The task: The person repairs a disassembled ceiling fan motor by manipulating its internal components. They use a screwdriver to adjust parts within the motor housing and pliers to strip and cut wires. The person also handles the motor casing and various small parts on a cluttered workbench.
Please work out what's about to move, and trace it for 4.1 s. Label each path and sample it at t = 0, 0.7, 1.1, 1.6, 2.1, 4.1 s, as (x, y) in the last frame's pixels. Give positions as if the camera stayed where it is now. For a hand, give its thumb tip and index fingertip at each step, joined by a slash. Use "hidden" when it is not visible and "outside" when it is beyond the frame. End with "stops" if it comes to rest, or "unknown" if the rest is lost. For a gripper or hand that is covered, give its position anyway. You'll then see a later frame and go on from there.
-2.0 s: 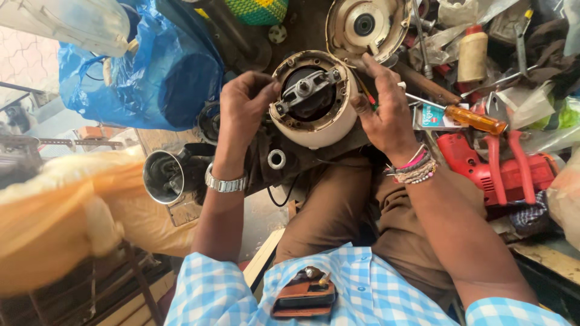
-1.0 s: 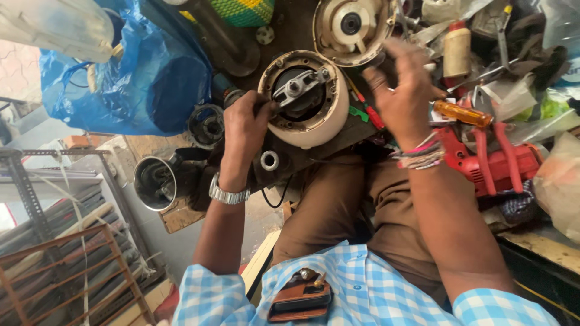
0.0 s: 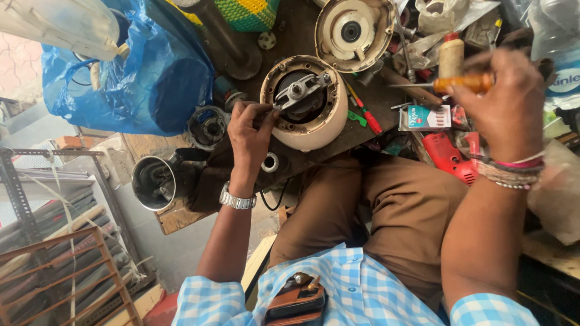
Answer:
orange-handled screwdriver: (446, 85) (280, 24) (277, 17) (281, 16) (281, 8) outside
left hand: (276, 112)/(269, 105) (320, 64)/(322, 49) (315, 64)/(314, 49) (316, 63)/(313, 49) (316, 69)/(317, 54) (328, 64)/(325, 55)
right hand: (454, 89)/(474, 73) (317, 33)/outside (312, 15)/outside (307, 9)/outside (285, 28)/outside (311, 9)/outside

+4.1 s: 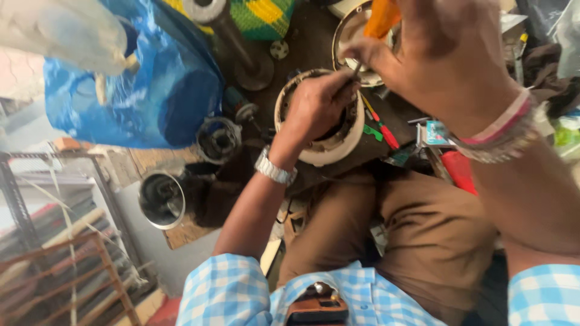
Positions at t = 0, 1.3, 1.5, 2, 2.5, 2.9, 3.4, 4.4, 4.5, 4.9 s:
orange-handled screwdriver: (376, 32) (382, 46) (399, 53) (386, 58) (388, 51) (389, 51) (375, 50) (366, 20) (360, 24) (285, 99)
left hand: (356, 89)/(353, 80) (369, 96)/(363, 90) (368, 98)/(368, 86) (368, 98)/(364, 90) (369, 98)/(359, 96) (368, 98)/(360, 97) (364, 98)/(359, 95) (361, 81)/(354, 76) (350, 79)/(349, 69) (304, 117)/(300, 112)
right hand: (356, 42)/outside (359, 59)/outside (372, 56)/outside (361, 77)/(366, 20) (367, 71)/(364, 12) (375, 66)/(366, 17) (382, 54)/(354, 7) (355, 26)/outside (352, 40)/(358, 4) (289, 93)/(249, 64)

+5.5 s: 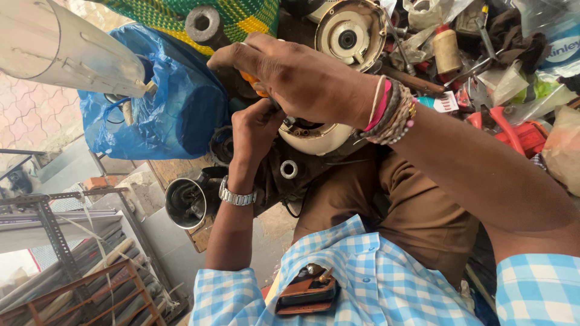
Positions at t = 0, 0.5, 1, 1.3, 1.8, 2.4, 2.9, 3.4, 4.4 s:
orange-handled screwdriver: (258, 88) (262, 72) (259, 80) (252, 74) (242, 66) (231, 56) (241, 72) (254, 92) (245, 92)
left hand: (285, 111)/(278, 109) (287, 116)/(285, 110) (287, 105)/(283, 102) (282, 99)/(275, 95) (278, 74)/(270, 63) (266, 41)/(250, 56) (222, 39)/(237, 57) (220, 3)/(233, 38) (240, 21)/(240, 37)
right hand: (259, 82)/(215, 58) (253, 85)/(228, 48) (248, 88)/(234, 49) (244, 82)/(225, 45) (253, 82)/(257, 67) (292, 87)/(294, 70) (288, 116)/(274, 97) (277, 114)/(269, 98) (278, 118)/(266, 108)

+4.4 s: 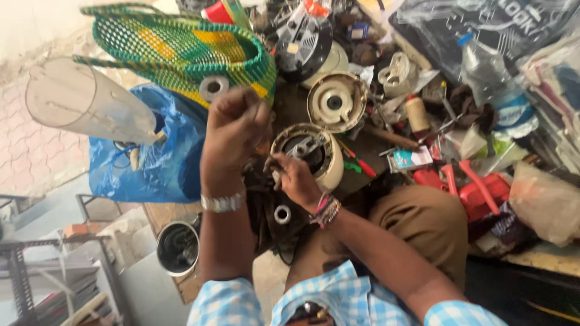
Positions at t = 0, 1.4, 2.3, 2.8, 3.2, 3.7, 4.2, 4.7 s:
orange-handled screwdriver: (262, 148) hidden (252, 150) (256, 146) (245, 157) (244, 149) (254, 147) (262, 147)
left hand: (264, 100)/(261, 109) (252, 141)/(266, 137) (255, 104)/(262, 115) (260, 89)/(260, 105) (231, 115)/(233, 134) (240, 91)/(245, 107) (254, 102)/(253, 116) (266, 102)/(263, 112)

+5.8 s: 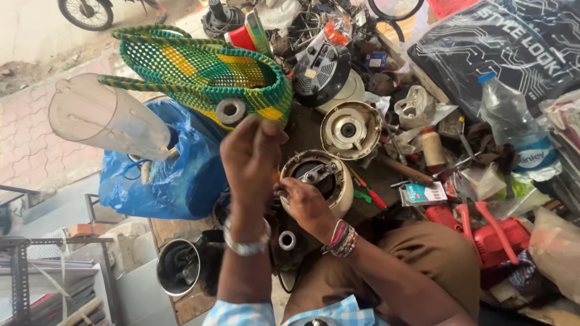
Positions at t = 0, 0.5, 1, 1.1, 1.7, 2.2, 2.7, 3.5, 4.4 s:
orange-handled screwdriver: (275, 178) (277, 176) (274, 180) (273, 181) (274, 172) (275, 164) (312, 181) (352, 198) (384, 134)
left hand: (271, 126)/(281, 139) (277, 122)/(282, 134) (262, 124)/(270, 131) (274, 136)/(284, 144) (290, 148)/(298, 149) (268, 112)/(282, 111) (265, 157)/(278, 157) (352, 198)/(354, 193) (309, 212)/(307, 206)
right hand: (291, 198)/(281, 182) (284, 196)/(280, 176) (385, 144)/(388, 133) (386, 144)/(389, 135) (392, 145)/(395, 138) (395, 140)/(395, 135) (399, 136)/(402, 132) (358, 216)/(354, 195) (369, 144)/(375, 146)

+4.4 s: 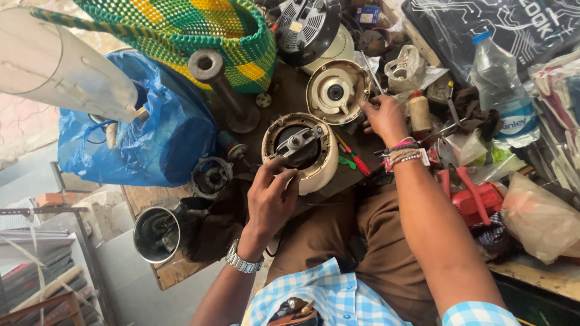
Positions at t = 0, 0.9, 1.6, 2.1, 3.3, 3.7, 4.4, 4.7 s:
orange-handled screwdriver: (381, 93) hidden hidden (382, 110) stops
cream plastic motor housing cover: (338, 91) (350, 68) (312, 63) (269, 83) (292, 140) (285, 141) (286, 138) (288, 135)
small shiny metal fitting: hidden hidden (351, 132) (355, 116) (353, 122) stops
left hand: (297, 178)/(295, 171) (347, 115)/(319, 45) (322, 109)/(276, 46) (284, 120)/(238, 68) (289, 173)/(273, 126) (256, 147)/(261, 125) (297, 166)/(267, 119) (272, 164)/(267, 125)
right hand: (362, 104)/(369, 106) (373, 87)/(354, 85) (361, 106)/(350, 95) (355, 134)/(355, 135) (320, 163)/(321, 111) (328, 161)/(326, 143) (325, 148)/(319, 113) (336, 145)/(330, 120)

